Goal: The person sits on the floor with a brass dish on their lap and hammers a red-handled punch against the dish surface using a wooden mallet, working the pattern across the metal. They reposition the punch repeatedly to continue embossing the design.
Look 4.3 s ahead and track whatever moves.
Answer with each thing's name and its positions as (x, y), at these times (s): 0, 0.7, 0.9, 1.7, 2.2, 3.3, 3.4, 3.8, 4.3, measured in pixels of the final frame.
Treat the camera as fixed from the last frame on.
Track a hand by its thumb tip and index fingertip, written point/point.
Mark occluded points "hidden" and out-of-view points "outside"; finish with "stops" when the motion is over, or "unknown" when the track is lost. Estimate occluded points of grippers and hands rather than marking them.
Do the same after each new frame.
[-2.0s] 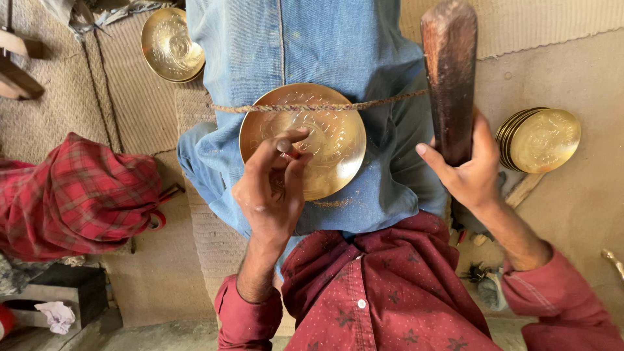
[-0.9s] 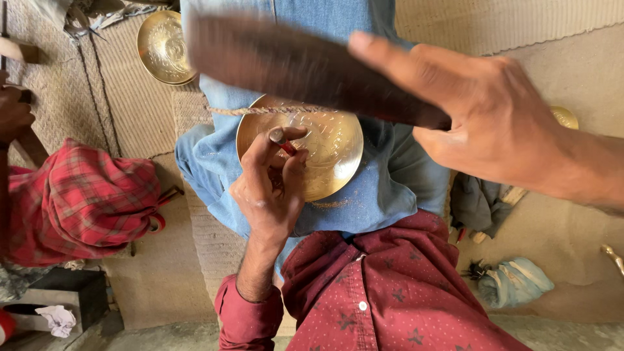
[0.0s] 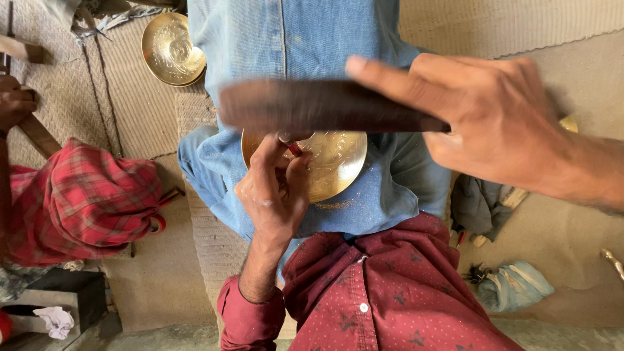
dark wooden mallet: (343, 105) (384, 47) (355, 102) (379, 124) (411, 86) (386, 115) (389, 111) (458, 98) (455, 69)
red-handled metal punch: (293, 147) (293, 145) (289, 142) (312, 144) (316, 140) (309, 141) (293, 136) (320, 140) (330, 139)
left hand: (302, 151)/(278, 131) (301, 152)/(282, 132) (302, 150)/(279, 126) (315, 154)/(307, 133) (319, 154)/(311, 127) (310, 151)/(302, 124) (304, 145)/(288, 116) (329, 153)/(313, 126) (335, 153)/(327, 122)
right hand: (435, 118)/(358, 62) (435, 104)/(368, 70) (430, 121)/(368, 70) (434, 133)/(391, 95) (445, 144)/(445, 61) (451, 133)/(402, 91) (434, 145)/(417, 88) (423, 153)/(454, 120) (459, 119)/(508, 46)

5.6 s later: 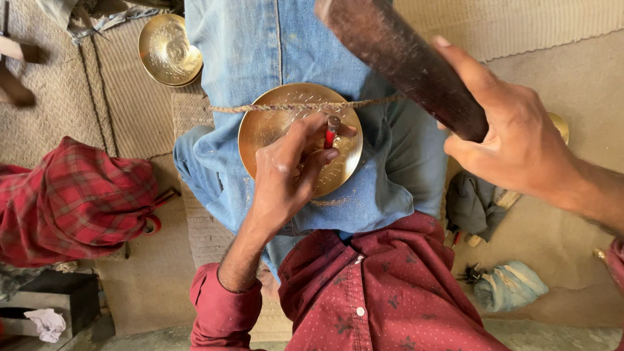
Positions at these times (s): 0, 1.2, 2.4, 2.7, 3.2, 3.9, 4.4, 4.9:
dark wooden mallet: (411, 66) (388, 102) (405, 95) (387, 115) (421, 81) (409, 102) (509, 74) (426, 91)
left hand: (332, 148)/(327, 114) (329, 155)/(318, 119) (328, 157)/(319, 119) (329, 157)/(321, 127) (329, 158)/(323, 123) (327, 154)/(321, 121) (323, 164)/(324, 132) (325, 162)/(324, 129)
right hand: (451, 133)/(442, 35) (440, 133)/(407, 78) (460, 128)/(440, 65) (450, 141)/(414, 94) (447, 142)/(452, 62) (447, 148)/(428, 77) (449, 134)/(499, 60) (437, 152)/(449, 74)

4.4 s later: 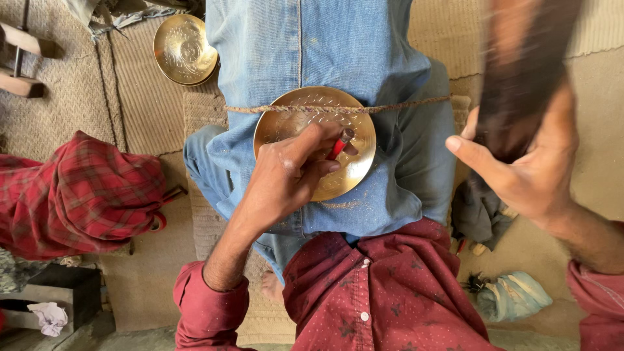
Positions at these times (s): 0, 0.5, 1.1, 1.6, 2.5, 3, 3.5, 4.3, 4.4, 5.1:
dark wooden mallet: (522, 83) (436, 98) (437, 102) (473, 81) (398, 57) (386, 122) (355, 92) (376, 94) (371, 73) (354, 90)
red-handled metal punch: (339, 146) (339, 146) (341, 146) (339, 145) (299, 166) stops
left hand: (331, 167)/(334, 135) (334, 164)/(335, 132) (334, 162)/(338, 131) (335, 163)/(334, 130) (312, 175)/(285, 151) (313, 174)/(285, 156) (310, 175)/(284, 152) (315, 177)/(287, 154) (316, 177)/(288, 154) (313, 172)/(287, 151)
right hand: (459, 141)/(512, 68) (445, 158)/(461, 82) (452, 156)/(459, 85) (454, 144)/(481, 72) (437, 111)/(440, 28) (439, 137)/(360, 90) (428, 128)/(359, 48) (460, 110)/(377, 64) (457, 98)/(397, 34) (442, 129)/(352, 62)

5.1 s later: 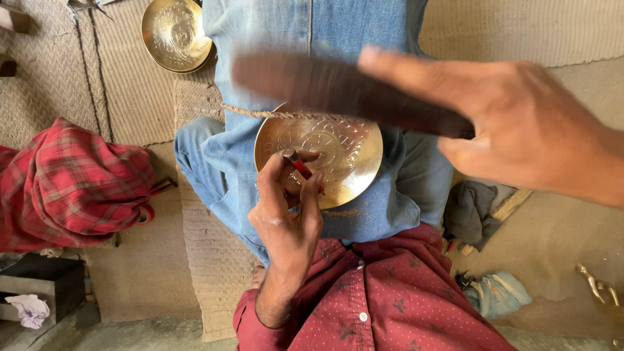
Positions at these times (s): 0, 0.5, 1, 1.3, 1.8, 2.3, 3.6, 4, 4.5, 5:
dark wooden mallet: (361, 96) (370, 114) (375, 114) (453, 102) (516, 184) (532, 214) (485, 191) (511, 188) (463, 171) (464, 177)
red-handled metal punch: (301, 168) (303, 167) (306, 164) (290, 158) (376, 173) (378, 177) (379, 182) (379, 184) (382, 172) (379, 176)
left hand: (311, 174)/(286, 151) (312, 176)/(288, 152) (316, 174)/(292, 150) (300, 167)/(282, 140) (371, 192)/(402, 167) (363, 195)/(405, 176) (364, 196)/(405, 181) (365, 196)/(408, 183) (370, 190)/(407, 168) (367, 190)/(401, 173)
right hand: (447, 140)/(362, 67) (470, 141)/(379, 81) (464, 140)/(372, 79) (446, 158)/(467, 105) (447, 209)/(485, 179) (469, 224)/(543, 216) (476, 211)/(498, 185) (475, 214)/(505, 183) (472, 207)/(496, 173) (470, 207)/(500, 180)

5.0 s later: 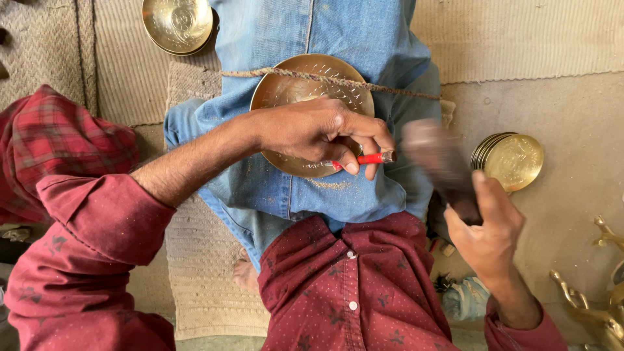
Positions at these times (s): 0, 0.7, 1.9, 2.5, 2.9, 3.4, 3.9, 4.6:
dark wooden mallet: (447, 174) (464, 175) (495, 171) (509, 155) (508, 155) (460, 167) (447, 163) (510, 152)
left hand: (355, 174)/(389, 158) (354, 175)/(391, 160) (363, 162)/(396, 150) (358, 173)/(392, 152) (358, 173)/(392, 153) (358, 171)/(391, 153) (363, 164)/(393, 148) (361, 164)/(397, 144)
right hand: (451, 204)/(480, 174) (458, 205)/(497, 166) (472, 199)/(528, 173) (458, 198)/(493, 160) (462, 196)/(495, 156) (468, 192)/(493, 160) (465, 195)/(480, 161) (460, 192)/(485, 154)

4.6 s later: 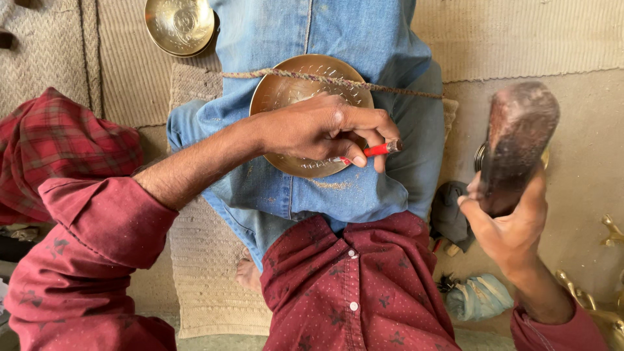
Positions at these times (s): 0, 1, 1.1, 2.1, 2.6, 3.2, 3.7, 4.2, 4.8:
dark wooden mallet: (514, 151) (523, 148) (453, 165) (471, 109) (503, 50) (435, 66) (413, 109) (437, 68) (408, 88)
red-handled metal punch: (374, 151) (375, 154) (374, 154) (339, 131) (339, 132) (341, 132) (342, 134) (343, 134) (320, 136)
left hand: (363, 164)/(398, 144) (362, 165)/(399, 147) (363, 164)/(397, 148) (345, 152)/(335, 106) (343, 154)/(338, 110) (344, 152)/(334, 109) (346, 153)/(340, 116) (347, 152)/(337, 113) (332, 152)/(309, 116)
right hand: (463, 191)/(488, 153) (481, 191)/(508, 147) (485, 189)/(501, 150) (433, 161)/(461, 131) (457, 132)/(499, 46) (464, 138)/(440, 61) (466, 135)/(438, 49) (476, 139)/(446, 56) (442, 129)/(441, 52)

